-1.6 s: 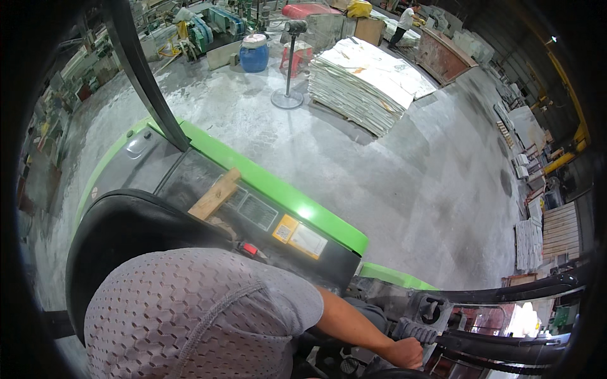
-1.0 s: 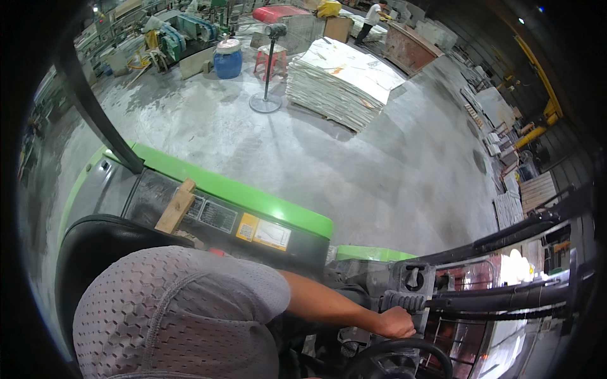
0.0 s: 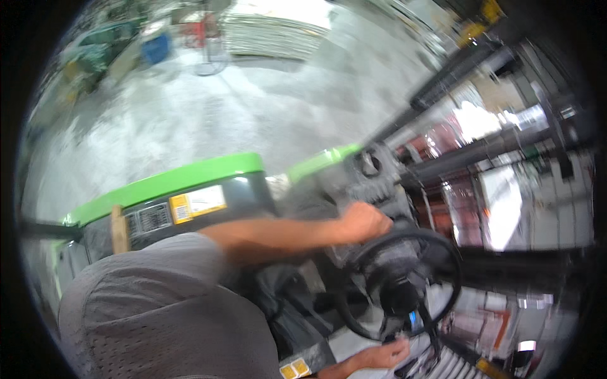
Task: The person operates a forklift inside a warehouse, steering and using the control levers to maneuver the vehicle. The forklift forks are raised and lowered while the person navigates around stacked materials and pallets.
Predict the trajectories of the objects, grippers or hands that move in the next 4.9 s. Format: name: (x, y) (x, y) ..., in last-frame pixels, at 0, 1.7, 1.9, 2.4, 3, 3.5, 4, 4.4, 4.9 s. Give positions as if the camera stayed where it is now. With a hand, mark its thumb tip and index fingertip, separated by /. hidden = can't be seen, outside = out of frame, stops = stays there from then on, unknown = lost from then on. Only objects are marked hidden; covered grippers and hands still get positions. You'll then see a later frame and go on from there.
black forklift steering wheel: (400, 288) (228, 328) (250, 316) outside hidden hidden hidden hidden hidden
left hand: (386, 226)/(373, 227) (200, 280)/(200, 278) (210, 256)/(208, 256) outside outside outside unknown
right hand: (410, 341)/(403, 340) (238, 358)/(248, 353) (277, 364)/(285, 358) outside unknown

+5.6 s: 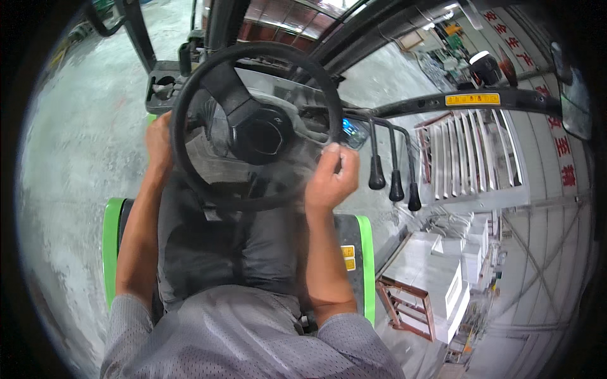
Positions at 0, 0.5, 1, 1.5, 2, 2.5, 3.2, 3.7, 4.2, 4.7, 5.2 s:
black forklift steering wheel: (258, 129) (260, 168) (231, 199) (147, 260) (124, 246) (128, 237) (108, 293) (146, 305) (208, 259) (212, 273) (218, 271)
left hand: (181, 118)/(175, 123) (171, 140)/(170, 159) (165, 148)/(169, 164) (149, 166)/(152, 179) (116, 173)/(121, 188) (103, 184)/(109, 195) (95, 205)/(101, 215) (114, 210)/(124, 221) (125, 212)/(133, 228) (121, 224)/(133, 235) (118, 237)/(129, 246)
right hand: (333, 150)/(330, 153) (369, 98)/(366, 106) (201, 41)/(222, 46) (88, 197)/(94, 195) (97, 266)/(97, 271) (119, 297)/(118, 301) (84, 305)/(83, 308) (65, 176)/(75, 174) (279, 184)/(300, 171) (326, 298)/(337, 282) (326, 303)/(334, 291)

